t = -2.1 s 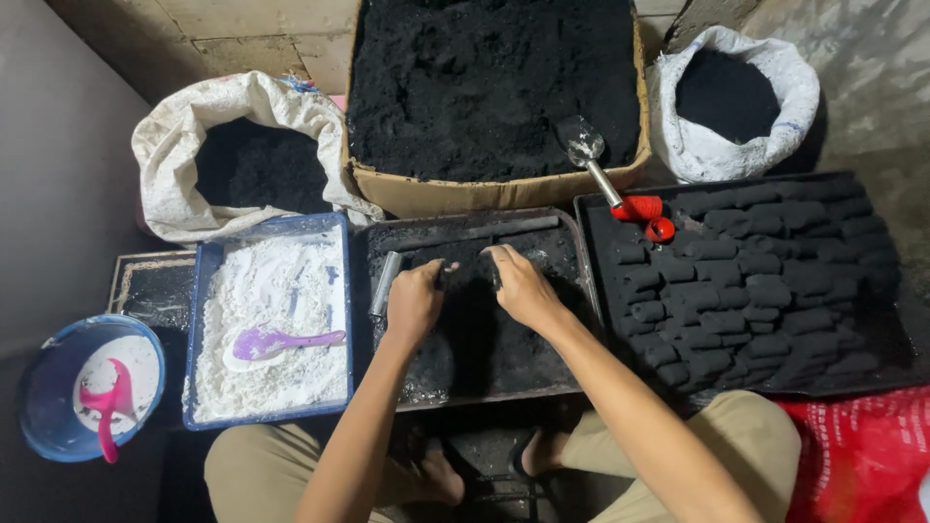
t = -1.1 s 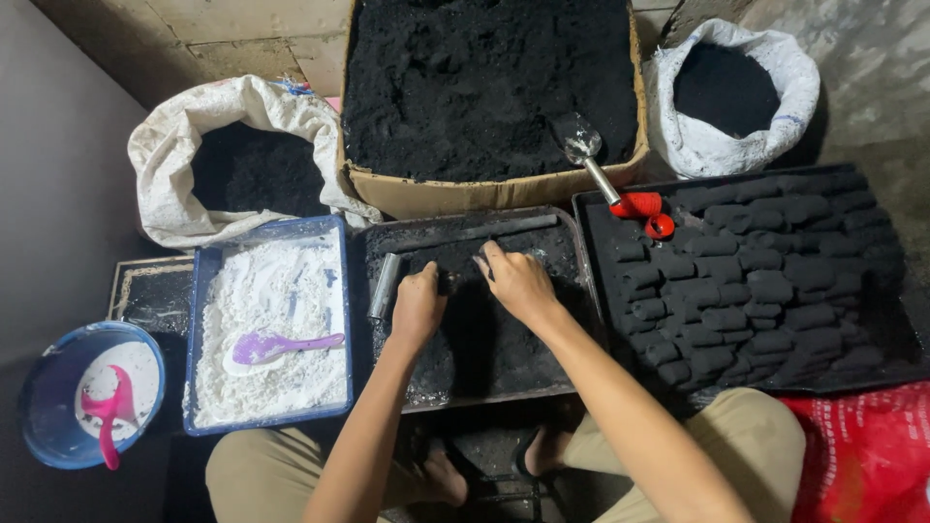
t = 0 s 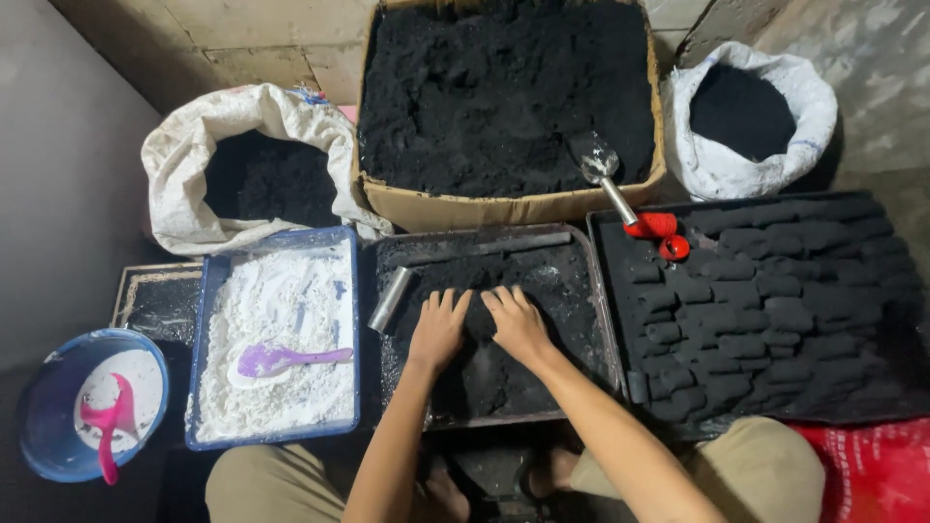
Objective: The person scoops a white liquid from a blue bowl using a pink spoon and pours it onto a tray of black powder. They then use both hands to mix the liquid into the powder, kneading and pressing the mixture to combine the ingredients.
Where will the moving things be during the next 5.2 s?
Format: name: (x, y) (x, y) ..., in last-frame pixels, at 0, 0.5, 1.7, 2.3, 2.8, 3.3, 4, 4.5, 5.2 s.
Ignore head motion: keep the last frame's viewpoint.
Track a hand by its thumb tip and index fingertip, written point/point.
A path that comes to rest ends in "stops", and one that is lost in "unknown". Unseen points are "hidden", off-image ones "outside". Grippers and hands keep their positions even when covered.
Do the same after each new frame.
left hand: (463, 336)/(468, 294) (463, 324)/(455, 291) (469, 301)/(459, 297) (456, 296)/(464, 277) (494, 330)/(475, 277) (480, 321)/(464, 319) (449, 305)/(453, 274) (449, 314)/(452, 269) (450, 312)/(450, 277)
right hand: (495, 332)/(483, 296) (513, 317)/(504, 286) (505, 299)/(507, 279) (507, 296)/(510, 294) (488, 361)/(512, 279) (498, 338)/(494, 314) (515, 296)/(520, 297) (523, 304)/(514, 273) (522, 305)/(515, 289)

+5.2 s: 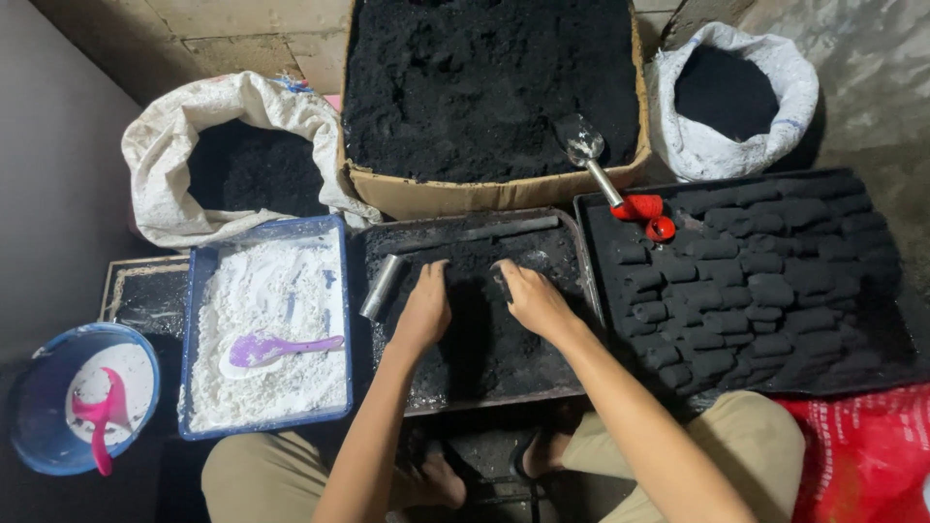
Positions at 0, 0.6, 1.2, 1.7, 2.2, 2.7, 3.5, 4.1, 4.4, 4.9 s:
left hand: (438, 294)/(437, 260) (463, 327)/(426, 277) (465, 316)/(459, 295) (452, 296)/(444, 272) (458, 293)/(445, 294) (447, 295)/(443, 267) (439, 305)/(440, 281) (444, 309)/(444, 281) (439, 301)/(440, 290) (471, 311)/(467, 277)
right hand: (508, 284)/(501, 269) (497, 353)/(516, 277) (492, 322)/(486, 298) (494, 297)/(494, 284) (506, 295)/(500, 272) (504, 288)/(502, 277) (519, 302)/(507, 276) (505, 302)/(499, 286) (502, 302)/(504, 295) (479, 335)/(474, 274)

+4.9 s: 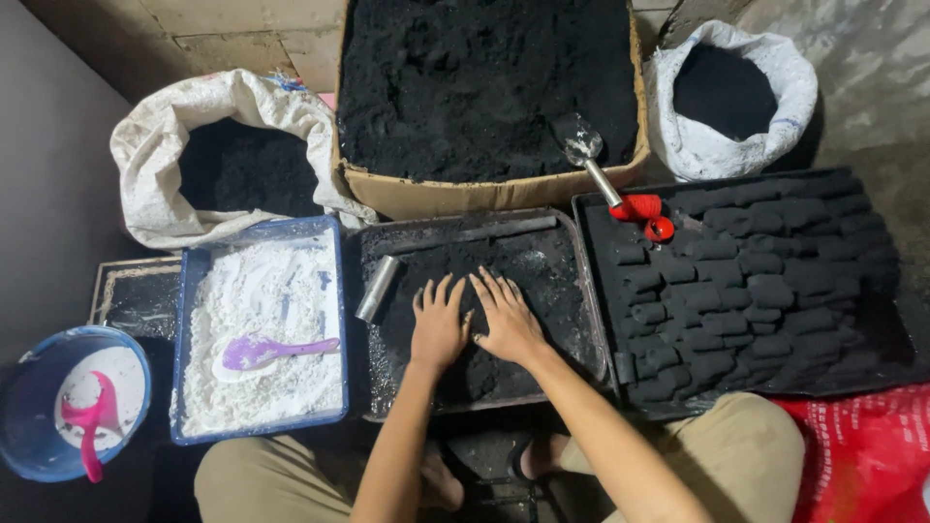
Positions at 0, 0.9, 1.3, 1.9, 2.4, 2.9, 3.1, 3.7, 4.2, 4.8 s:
left hand: (469, 312)/(464, 277) (434, 306)/(433, 260) (440, 286)/(432, 293) (440, 264)/(437, 284) (433, 291)/(437, 254) (438, 281)/(433, 276) (429, 307)/(426, 265) (428, 308)/(436, 273) (468, 335)/(454, 283) (452, 317)/(450, 313)
right hand: (477, 336)/(472, 274) (505, 298)/(506, 290) (509, 296)/(499, 270) (513, 283)/(510, 280) (518, 298)/(502, 265) (507, 271)/(514, 279) (520, 290)/(511, 272) (510, 287)/(508, 274) (475, 341)/(477, 293) (505, 303)/(509, 287)

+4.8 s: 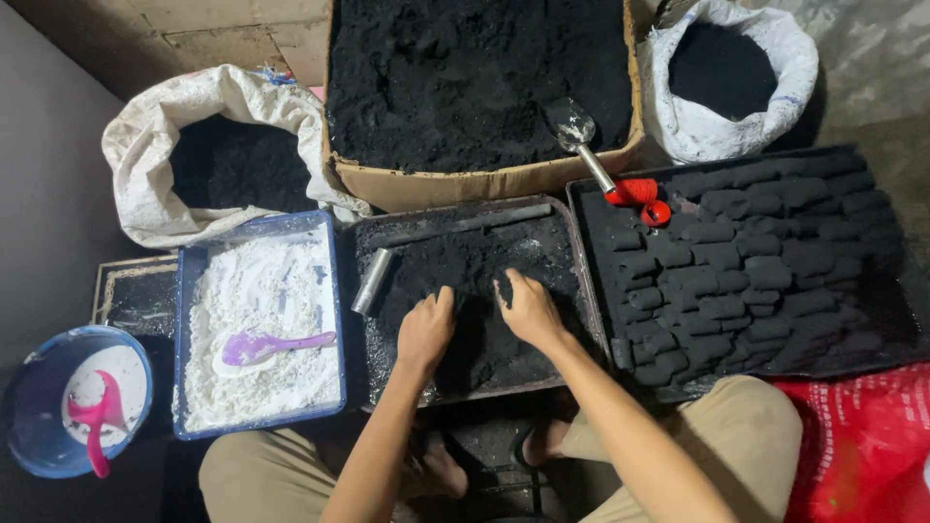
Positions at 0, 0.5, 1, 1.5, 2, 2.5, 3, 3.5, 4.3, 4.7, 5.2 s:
left hand: (447, 310)/(445, 306) (440, 297)/(450, 264) (456, 287)/(448, 290) (440, 285)/(446, 257) (436, 283)/(439, 250) (461, 291)/(432, 250) (467, 287)/(442, 252) (459, 297)/(455, 290) (427, 268)/(422, 278) (420, 281)/(417, 253) (414, 272)/(416, 285)
right hand: (499, 295)/(503, 279) (501, 267)/(497, 266) (507, 256)/(511, 268) (504, 278)/(493, 261) (510, 268)/(503, 266) (499, 286)/(498, 263) (469, 291)/(476, 246) (474, 307)/(475, 288) (495, 263)/(493, 268) (501, 266)/(485, 248) (493, 275)/(492, 266)

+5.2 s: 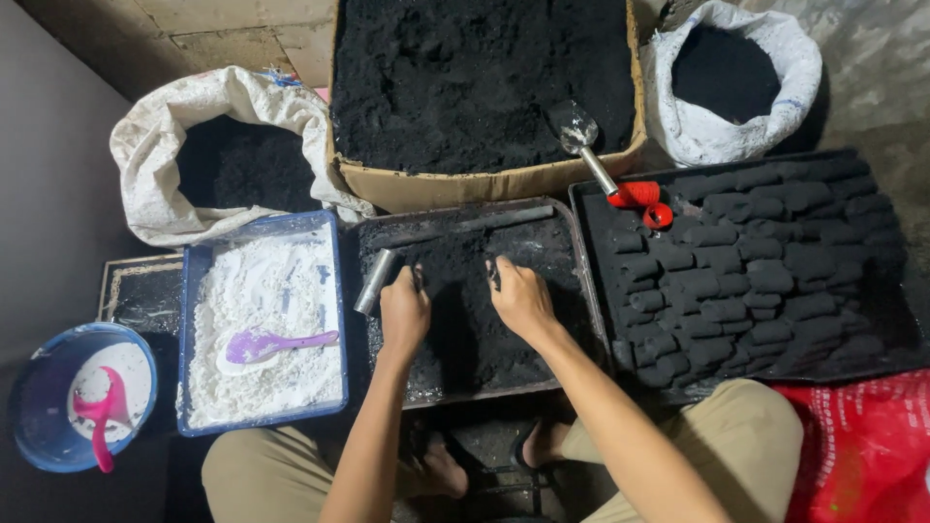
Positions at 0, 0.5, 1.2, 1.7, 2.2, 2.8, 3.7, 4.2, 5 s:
left hand: (417, 274)/(419, 287) (429, 264)/(427, 287) (474, 352)/(463, 282) (449, 312)/(443, 292) (434, 302)/(435, 279) (443, 310)/(436, 285) (440, 290)/(439, 289) (453, 302)/(450, 272) (456, 298)/(453, 295)
right hand: (495, 277)/(494, 269) (482, 276)/(482, 264) (487, 344)/(477, 279) (498, 307)/(495, 282) (488, 288)/(493, 285) (498, 282)/(494, 267) (503, 269)/(509, 277) (489, 291)/(488, 261) (474, 319)/(473, 279)

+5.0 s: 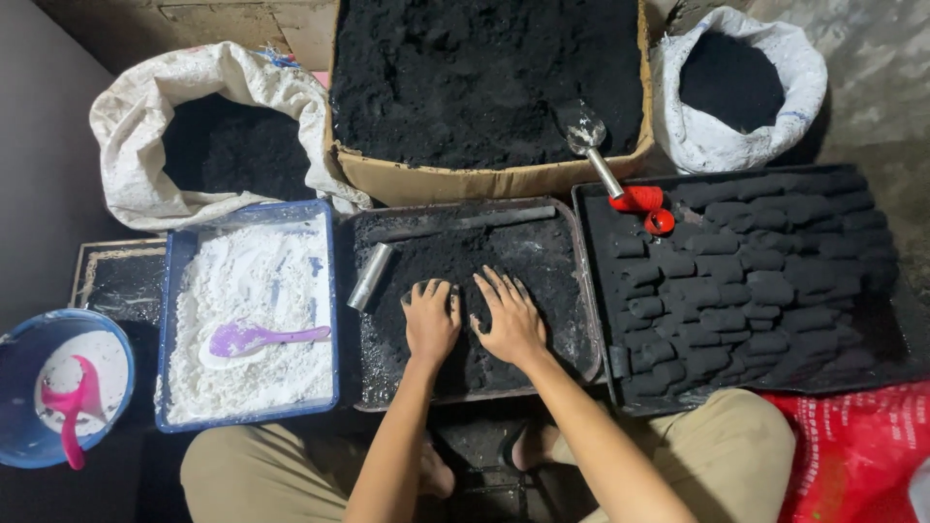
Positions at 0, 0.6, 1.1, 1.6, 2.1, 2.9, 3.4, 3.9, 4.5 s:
left hand: (455, 296)/(452, 292) (453, 297)/(449, 292) (428, 271)/(425, 290) (446, 279)/(444, 259) (444, 285)/(447, 286) (444, 294)/(443, 261) (452, 315)/(434, 277) (451, 311)/(438, 288) (447, 313)/(425, 271)
right hand: (473, 318)/(475, 277) (484, 314)/(485, 289) (484, 303)/(489, 286) (485, 305)/(491, 288) (486, 306)/(493, 288) (490, 304)/(495, 287) (490, 305)/(494, 290) (477, 284)/(493, 264) (465, 303)/(463, 284)

